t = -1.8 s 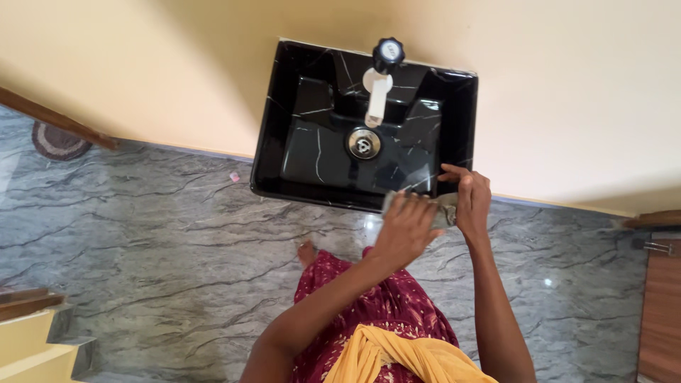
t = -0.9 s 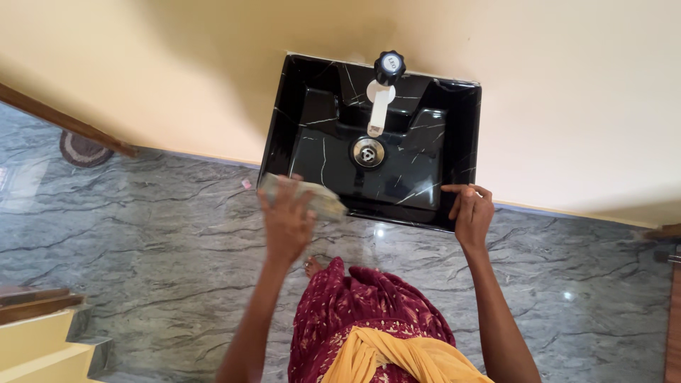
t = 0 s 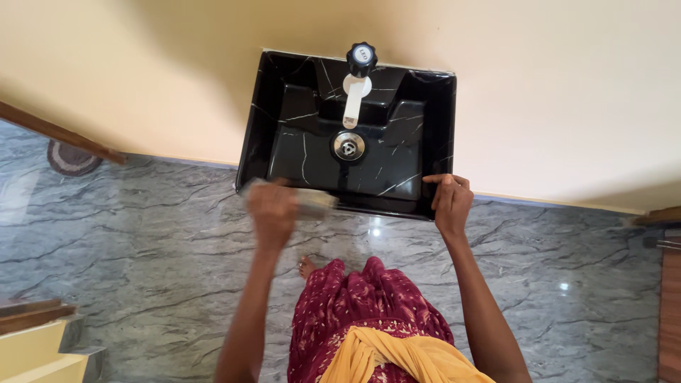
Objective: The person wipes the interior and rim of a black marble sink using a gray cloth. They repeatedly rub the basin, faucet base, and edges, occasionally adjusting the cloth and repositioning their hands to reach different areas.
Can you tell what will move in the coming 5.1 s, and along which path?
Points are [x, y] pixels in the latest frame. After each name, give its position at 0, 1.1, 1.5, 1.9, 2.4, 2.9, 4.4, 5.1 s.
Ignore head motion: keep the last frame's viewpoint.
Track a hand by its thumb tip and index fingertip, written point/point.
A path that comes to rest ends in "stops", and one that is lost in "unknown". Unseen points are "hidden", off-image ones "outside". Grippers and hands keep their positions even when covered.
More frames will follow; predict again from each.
gray cloth: [293, 199] [405, 214] [420, 198] [430, 141] [429, 158] [435, 106] [443, 98] [396, 79]
left hand: [291, 196]/[289, 194] [327, 175]/[331, 172] [316, 168]/[317, 166] [318, 171]/[319, 169] [323, 170]/[321, 171] [330, 176]/[320, 179] [264, 124]/[251, 92] [262, 122]/[250, 92]
right hand: [448, 172]/[425, 180] [375, 217]/[380, 194] [423, 170]/[430, 141] [434, 122]/[442, 115] [424, 173]/[454, 143] [428, 104]/[440, 92] [429, 91]/[452, 73] [368, 96]/[379, 75]

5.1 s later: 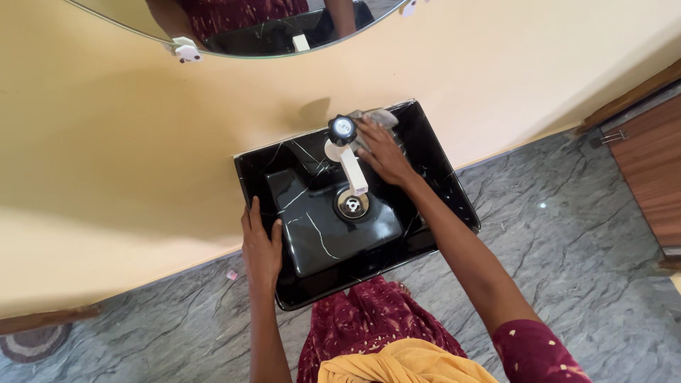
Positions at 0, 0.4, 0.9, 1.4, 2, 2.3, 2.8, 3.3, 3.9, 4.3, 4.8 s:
gray cloth: [376, 123] [388, 119] [376, 127] [364, 140] [416, 109] [399, 122] [388, 186] [392, 151] [363, 196] [323, 234] [404, 185]
left hand: [278, 219]/[253, 197] [278, 220]/[252, 198] [274, 222]/[251, 198] [285, 213]/[258, 191] [340, 173]/[292, 146] [340, 172]/[288, 146] [338, 172]/[287, 146] [339, 173]/[288, 147] [327, 170]/[294, 146] [322, 177]/[299, 145] [329, 177]/[303, 148]
right hand: [359, 149]/[357, 126] [377, 131]/[376, 112] [363, 147]/[358, 125] [355, 174]/[342, 148] [407, 128]/[416, 99] [373, 147]/[382, 116] [382, 225]/[372, 196] [377, 176]/[375, 150] [338, 233]/[341, 194] [312, 261]/[299, 247] [399, 215]/[391, 187]

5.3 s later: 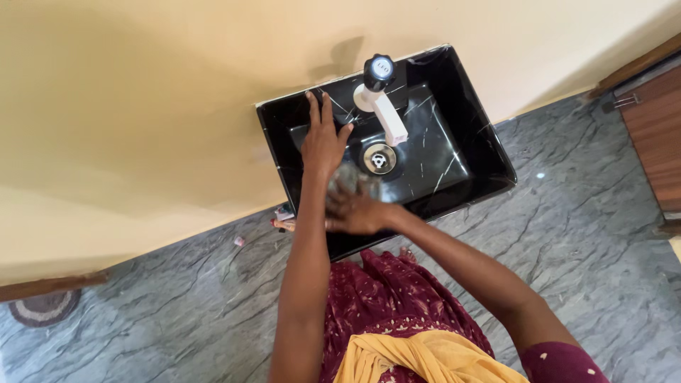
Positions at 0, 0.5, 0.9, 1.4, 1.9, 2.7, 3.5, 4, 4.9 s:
gray cloth: [353, 189] [466, 179] [400, 211] [440, 199] [418, 208] [465, 179] [416, 131] [346, 188] [298, 169]
left hand: [350, 125]/[323, 92] [350, 129]/[323, 95] [352, 127]/[325, 94] [356, 129]/[328, 97] [355, 128]/[328, 96] [351, 132]/[325, 97] [259, 116]/[243, 107] [260, 118]/[239, 115] [242, 120]/[244, 117]
right hand: [324, 227]/[320, 198] [423, 186]/[439, 191] [360, 238]/[362, 220] [409, 228]/[414, 205] [383, 228]/[390, 213] [442, 191]/[435, 178] [393, 143]/[392, 109] [344, 215]/[317, 196] [280, 182]/[268, 144]

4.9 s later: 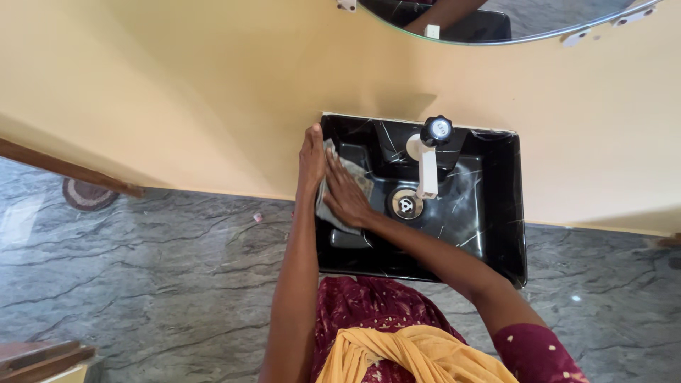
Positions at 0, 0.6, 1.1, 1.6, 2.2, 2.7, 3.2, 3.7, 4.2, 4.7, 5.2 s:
gray cloth: [342, 189] [347, 169] [324, 244] [460, 266] [364, 248] [406, 215] [464, 210] [455, 139] [454, 159] [453, 139] [455, 189]
left hand: [316, 129]/[317, 126] [323, 128]/[320, 125] [321, 129]/[318, 126] [338, 145]/[314, 124] [331, 137]/[315, 125] [331, 134]/[317, 124] [334, 135]/[318, 121] [336, 137]/[318, 123] [376, 149]/[366, 129] [391, 163]/[381, 134] [390, 173]/[381, 159]
right hand: [321, 193]/[327, 157] [334, 178]/[341, 148] [325, 270]/[327, 241] [450, 288]/[457, 259] [367, 268]/[348, 251] [398, 220]/[394, 193] [464, 202]/[462, 186] [432, 168]/[440, 144] [440, 180]/[437, 162] [436, 168]/[440, 151] [458, 173]/[454, 172]

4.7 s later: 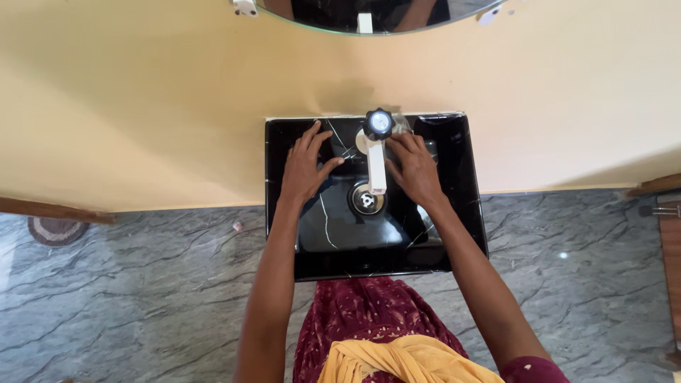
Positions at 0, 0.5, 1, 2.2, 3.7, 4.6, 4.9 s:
gray cloth: [400, 128] [408, 178] [411, 186] [338, 137] [330, 141] [404, 150] [400, 125]
left hand: [342, 161]/[328, 133] [343, 171]/[333, 157] [393, 188]/[397, 200] [353, 148]/[336, 121] [340, 145]/[324, 138] [419, 177]/[397, 152] [409, 142]/[407, 112]
right hand: [387, 160]/[389, 141] [408, 162]/[404, 162] [412, 148]/[406, 132] [433, 120]/[431, 116] [419, 120]/[415, 109] [423, 115]/[416, 108] [432, 113]/[422, 105]

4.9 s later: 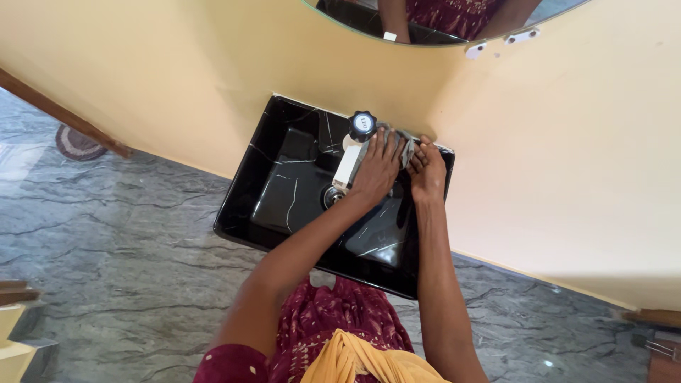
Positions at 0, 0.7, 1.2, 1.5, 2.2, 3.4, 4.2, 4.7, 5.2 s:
gray cloth: [390, 149] [310, 145] [323, 135] [322, 140] [321, 124] [299, 206] [312, 201] [304, 196] [306, 189]
left hand: [395, 167]/[400, 138] [318, 173]/[338, 168] [329, 141]/[318, 122] [328, 145]/[313, 135] [332, 141]/[325, 126] [304, 204]/[278, 198] [304, 178]/[304, 170] [313, 172]/[308, 175] [318, 195]/[310, 167]

